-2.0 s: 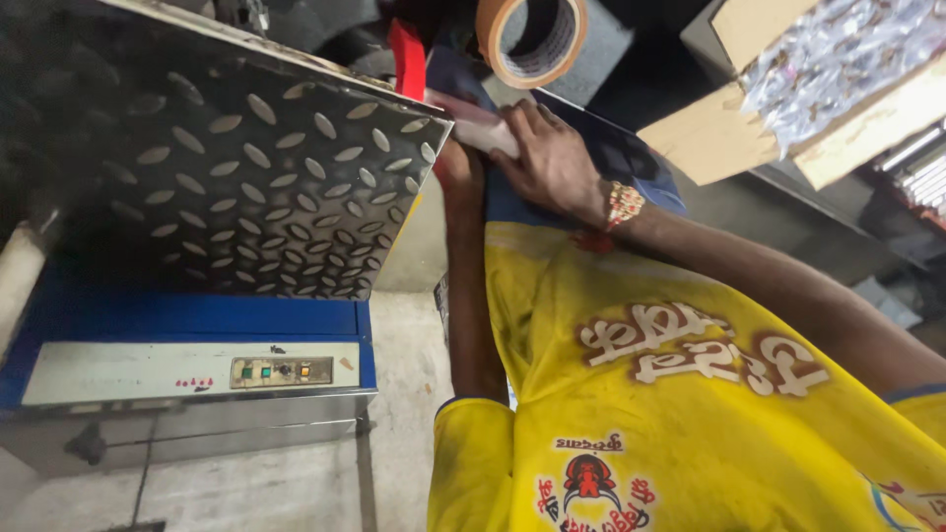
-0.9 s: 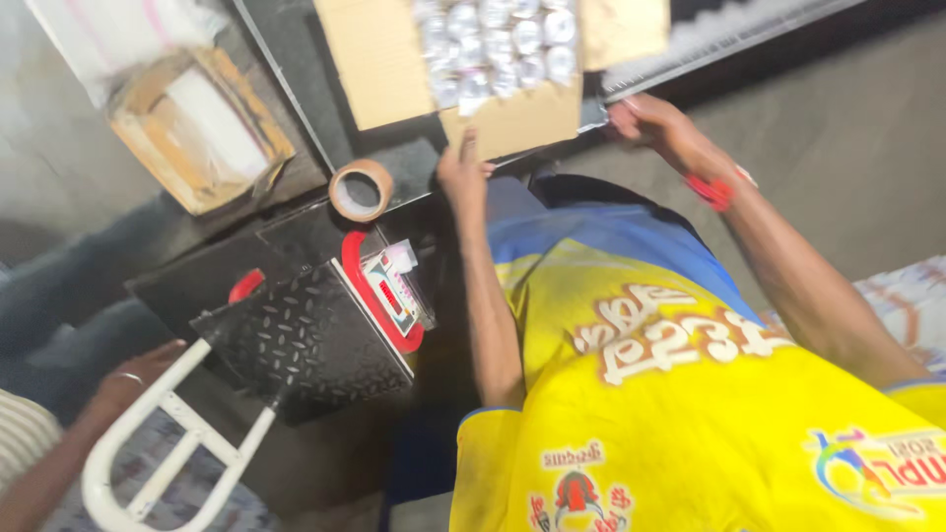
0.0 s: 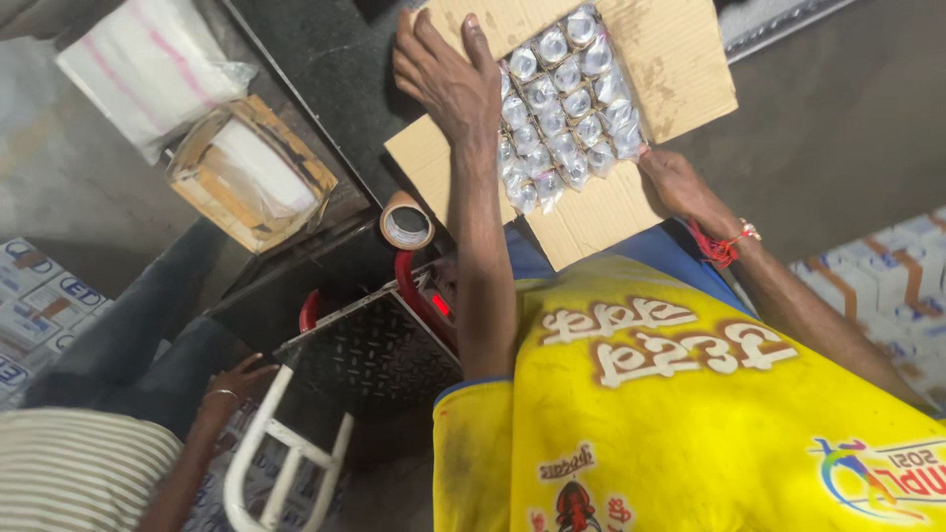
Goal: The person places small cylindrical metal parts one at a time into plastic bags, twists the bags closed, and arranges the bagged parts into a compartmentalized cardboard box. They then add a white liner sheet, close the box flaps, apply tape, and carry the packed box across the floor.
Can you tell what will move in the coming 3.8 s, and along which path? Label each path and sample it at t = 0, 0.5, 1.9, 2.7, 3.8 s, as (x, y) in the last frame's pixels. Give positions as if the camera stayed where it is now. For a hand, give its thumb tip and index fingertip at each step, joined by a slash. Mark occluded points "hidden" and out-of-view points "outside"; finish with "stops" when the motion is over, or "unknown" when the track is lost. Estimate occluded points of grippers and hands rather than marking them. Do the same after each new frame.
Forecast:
cardboard box of bagged metal parts: (562, 111) (562, 146) (551, 142) stops
right hand: (642, 150)/(639, 178) (644, 160)/(640, 152) (617, 151)/(631, 141) (613, 186)/(643, 163) (619, 185)/(647, 157)

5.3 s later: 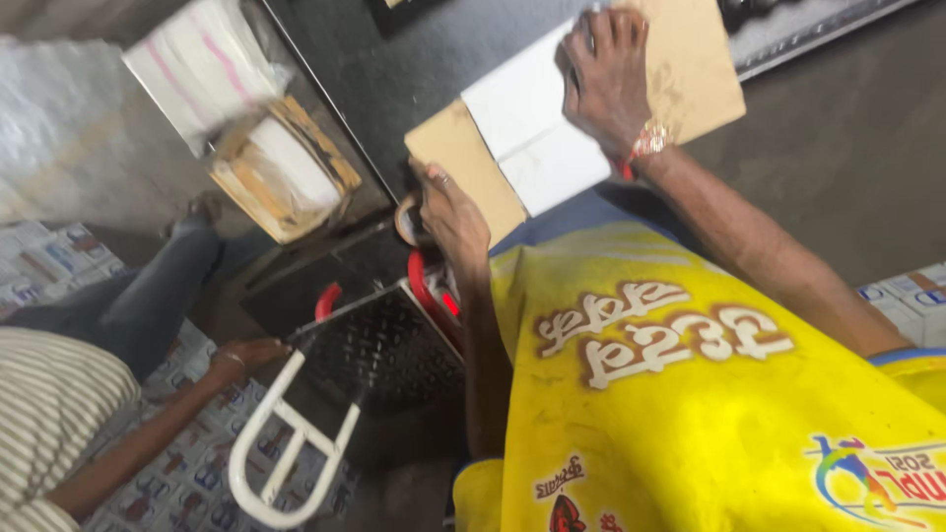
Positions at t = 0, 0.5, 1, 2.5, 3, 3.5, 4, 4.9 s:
cardboard box of bagged metal parts: (547, 126) (584, 111) (601, 140) (581, 135) (575, 143) (572, 135) (584, 104) (588, 102)
roll of brown packing tape: (409, 222) (409, 222) (409, 222) (409, 222) (409, 222) (424, 215) (487, 78) (536, 74)
left hand: (432, 178)/(418, 154) (513, 67)/(504, 48) (515, 84)/(505, 68) (556, 106)/(538, 98) unknown
right hand: (571, 64)/(569, 39) (714, 44)/(723, 42) (711, 76)/(718, 79) unknown

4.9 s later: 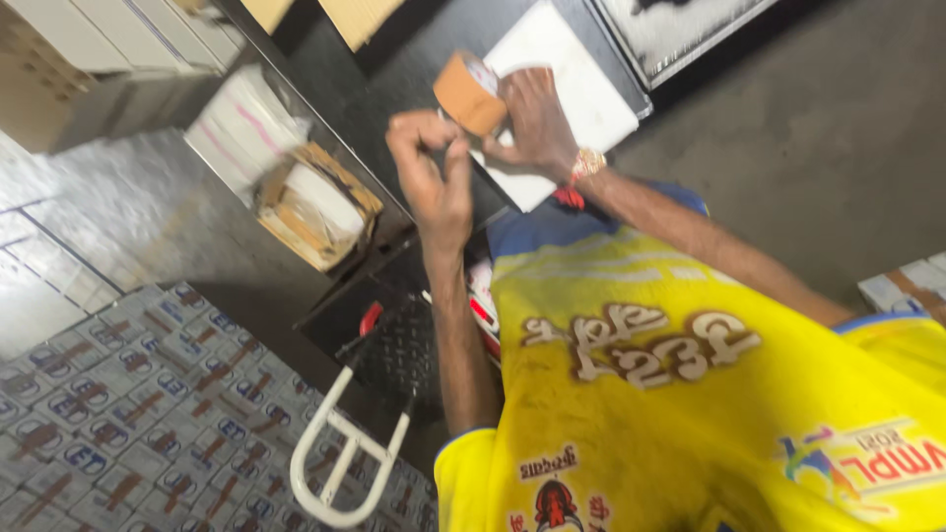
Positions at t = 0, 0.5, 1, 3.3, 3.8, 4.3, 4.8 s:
cardboard box of bagged metal parts: (550, 103) (558, 101) (545, 104) (558, 131) (508, 120) (552, 123) (571, 113)
roll of brown packing tape: (471, 93) (502, 88) (515, 97) hidden (529, 195) hidden hidden
left hand: (474, 140)/(453, 133) (475, 53)/(472, 64) (493, 53)/(485, 64) unknown
right hand: (475, 138)/(502, 93) (497, 121)/(515, 79) (518, 149)/(539, 105) (585, 185)/(583, 190) (492, 91)/(487, 60) (492, 123)/(512, 66) (562, 105)/(560, 66)

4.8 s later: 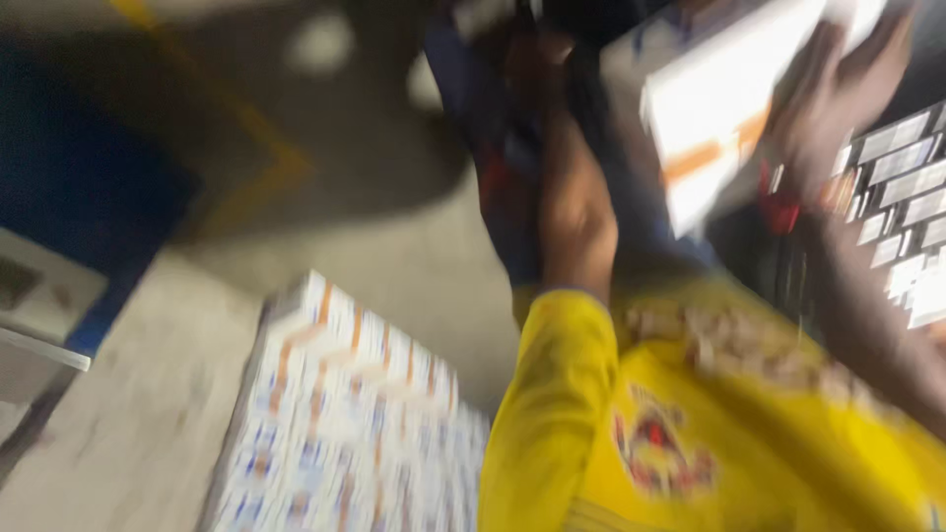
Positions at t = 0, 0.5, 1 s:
cardboard box of bagged metal parts: (727, 106) (724, 90) (721, 89)
left hand: outside outside (662, 130)/(683, 103)
right hand: (776, 116)/(793, 104) (810, 10)/(829, 40) (855, 71)/(789, 28)

